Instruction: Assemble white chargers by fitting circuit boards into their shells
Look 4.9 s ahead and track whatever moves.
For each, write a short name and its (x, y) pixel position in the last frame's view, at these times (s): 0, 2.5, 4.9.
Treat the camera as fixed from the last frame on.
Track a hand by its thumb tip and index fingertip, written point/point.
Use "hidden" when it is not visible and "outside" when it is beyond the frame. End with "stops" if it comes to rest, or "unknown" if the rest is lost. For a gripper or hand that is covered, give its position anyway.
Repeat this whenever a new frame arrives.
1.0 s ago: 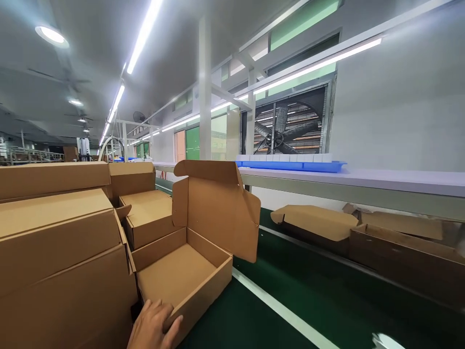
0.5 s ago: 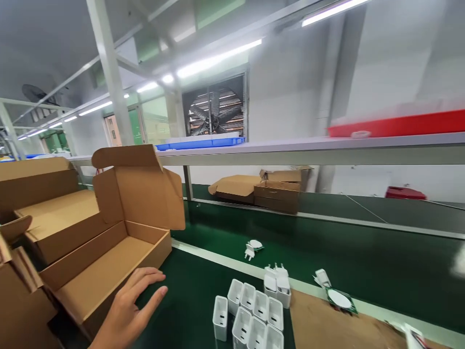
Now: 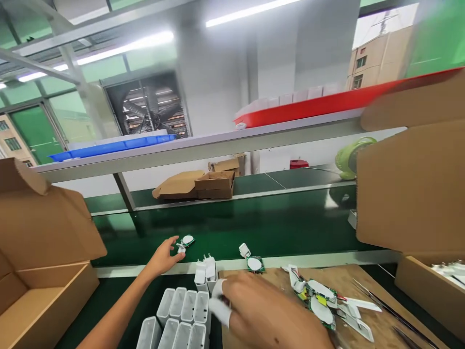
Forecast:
bunch of white charger shells: (178, 320) (175, 329) (105, 300)
white charger shell: hidden (198, 345) (185, 338)
green circuit board with white plug cap: (187, 242) (296, 300) (264, 304)
left hand: (184, 252)/(179, 239) outside/(167, 285) outside/(184, 305)

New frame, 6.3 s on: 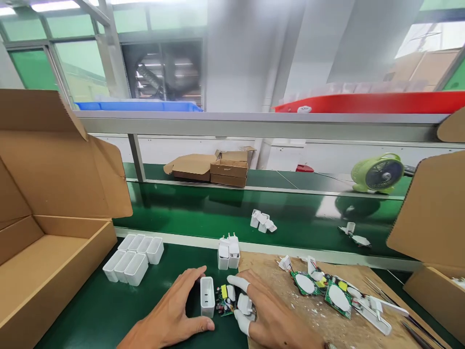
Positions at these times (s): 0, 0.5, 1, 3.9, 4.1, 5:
green circuit board with white plug cap: (227, 300) (234, 289) (223, 302) hidden hidden (208, 295)
left hand: (207, 326)/(205, 269) (202, 316)/(205, 268) (199, 311)/(209, 272) unknown
right hand: (247, 314)/(226, 284) (254, 314)/(236, 279) (242, 333)/(224, 289) unknown

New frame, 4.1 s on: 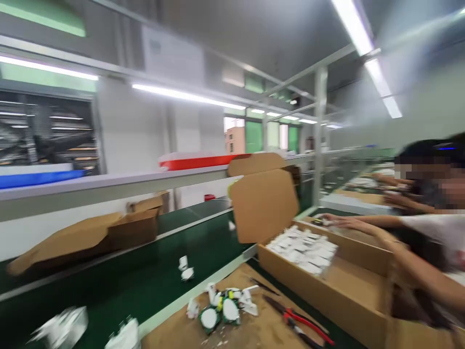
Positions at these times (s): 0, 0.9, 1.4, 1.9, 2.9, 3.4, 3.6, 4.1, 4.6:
green circuit board with white plug cap: (187, 274) (187, 274) (187, 274) (187, 274) (187, 274) (187, 274) (187, 274) (103, 301) (198, 324)

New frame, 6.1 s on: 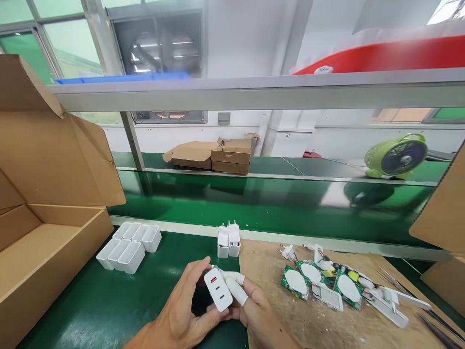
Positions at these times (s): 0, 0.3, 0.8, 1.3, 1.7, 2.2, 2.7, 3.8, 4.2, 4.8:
white charger shell: (218, 289) (220, 289) (207, 280) (216, 283) (215, 281) (215, 244) (212, 246) stops
green circuit board with white plug cap: hidden hidden (214, 271) (217, 272) (215, 271) (215, 235) stops
green circuit board with white plug cap: (296, 282) (296, 282) (296, 282) (296, 282) (296, 282) (296, 282) (296, 282) (237, 282) (237, 288) (237, 297)
white charger shell: (151, 238) (151, 238) (151, 238) (151, 238) (151, 238) (151, 238) (169, 248) (204, 285) stops
left hand: (216, 299)/(210, 259) (218, 302)/(209, 259) (205, 290)/(208, 251) (211, 291)/(220, 271) (211, 292)/(215, 274) (211, 252)/(216, 233) (170, 249)/(167, 256) (205, 308)/(208, 261) stops
right hand: (226, 278)/(213, 278) (224, 282)/(214, 282) (226, 296)/(212, 276) (228, 299)/(217, 272) (236, 290)/(224, 271) (248, 281)/(242, 249) (249, 287)/(239, 272) (246, 281)/(242, 288) unknown

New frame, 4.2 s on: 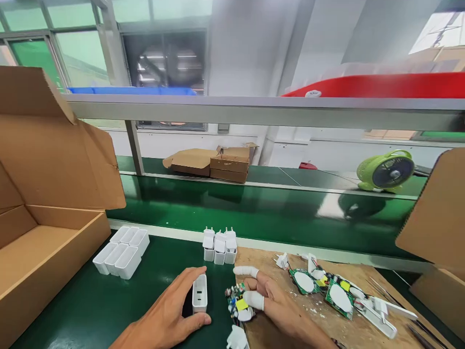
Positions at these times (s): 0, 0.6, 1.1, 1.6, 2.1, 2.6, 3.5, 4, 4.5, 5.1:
green circuit board with white plug cap: (232, 294) (232, 304) (229, 281) (217, 300) (215, 301) (213, 298) (211, 299) (208, 300) (214, 299) (214, 290)
white charger shell: (200, 294) (197, 294) (192, 288) (201, 297) (201, 299) (201, 299) (206, 303) (207, 309) (213, 308) (212, 297)
left hand: (202, 317)/(205, 270) (200, 318)/(203, 267) (199, 314)/(194, 257) (195, 305)/(211, 272) (194, 305)/(212, 277) (196, 305)/(212, 277) (208, 310)/(215, 287) (209, 305)/(207, 275) unknown

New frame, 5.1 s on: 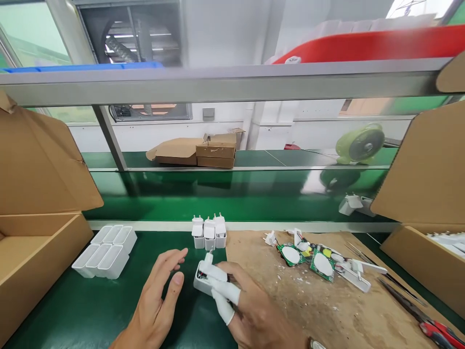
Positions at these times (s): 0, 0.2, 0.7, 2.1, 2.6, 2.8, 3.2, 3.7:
green circuit board with white plug cap: (206, 274) (205, 283) (202, 280) (212, 262) (214, 258) (214, 256) (206, 277) (203, 280)
left hand: (179, 274)/(188, 254) (191, 286)/(204, 268) (196, 287)/(197, 274) (210, 309)/(199, 259) (208, 312)/(195, 263) (200, 297)/(199, 260) (200, 300)/(209, 276) (200, 295)/(203, 281)
right hand: (223, 297)/(202, 286) (226, 305)/(205, 297) (217, 296)/(204, 285) (213, 280)/(206, 270) (213, 279)/(204, 281) (215, 279)/(209, 266) (215, 295)/(216, 272) (212, 300)/(209, 287)

